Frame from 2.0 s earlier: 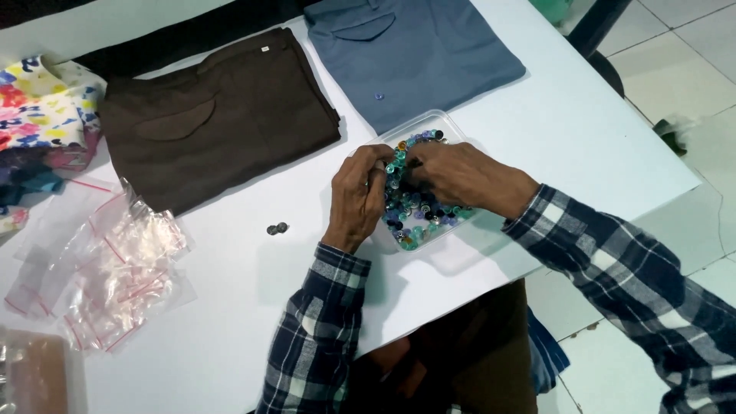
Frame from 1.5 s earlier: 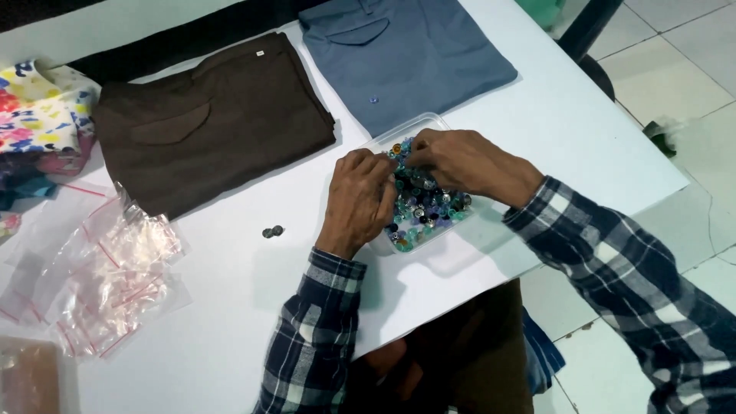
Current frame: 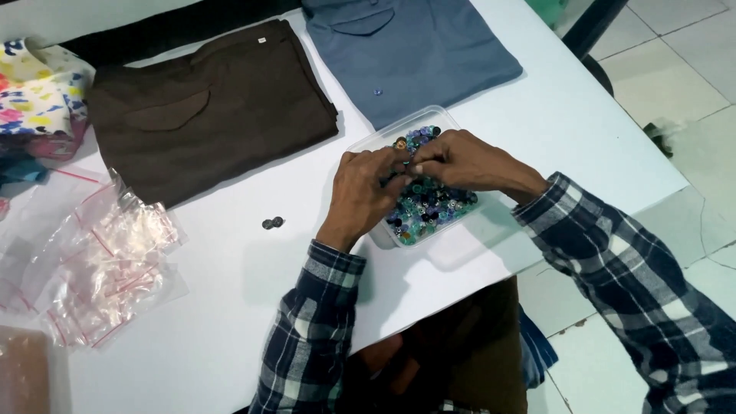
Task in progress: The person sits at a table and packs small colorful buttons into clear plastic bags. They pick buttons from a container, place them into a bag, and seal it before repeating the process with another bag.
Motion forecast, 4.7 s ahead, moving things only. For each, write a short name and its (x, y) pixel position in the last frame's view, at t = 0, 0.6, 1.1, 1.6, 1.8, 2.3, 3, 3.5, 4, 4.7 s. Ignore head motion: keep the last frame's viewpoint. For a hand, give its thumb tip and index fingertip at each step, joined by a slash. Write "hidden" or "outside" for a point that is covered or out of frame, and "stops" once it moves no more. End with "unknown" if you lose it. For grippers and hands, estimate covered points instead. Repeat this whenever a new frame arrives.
small translucent gray button: (407, 164) (410, 172) (413, 173) (417, 174) (419, 175) hidden hidden hidden hidden hidden
right hand: (418, 166)/(403, 169) (427, 176)/(402, 168) (470, 178)/(459, 178) (441, 171)/(431, 171) (427, 172)/(420, 168) (466, 184)/(461, 181) (431, 189)/(420, 191) (452, 187)/(440, 194) (441, 166)/(434, 170) (456, 168)/(449, 171)

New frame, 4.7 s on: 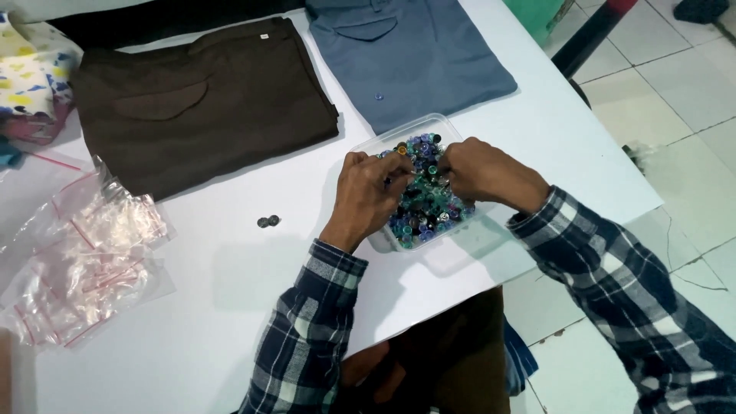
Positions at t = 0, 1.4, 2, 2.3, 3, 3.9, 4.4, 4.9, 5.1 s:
small translucent gray button: hidden (417, 173) (421, 171) (422, 173) (269, 249) (265, 239) stops
small translucent gray button: hidden (432, 175) (430, 169) (432, 172) (281, 239) (274, 233) stops
left hand: (408, 178)/(413, 170) (409, 179)/(414, 171) (417, 174)/(419, 165) (419, 172)/(422, 166) (266, 256)/(266, 249) (259, 242)/(256, 231) stops
right hand: (455, 176)/(448, 179) (447, 174)/(425, 172) (429, 172)/(414, 156) (433, 170)/(420, 152) (282, 238)/(277, 230) (282, 233)/(274, 224) (287, 232)/(278, 211) stops

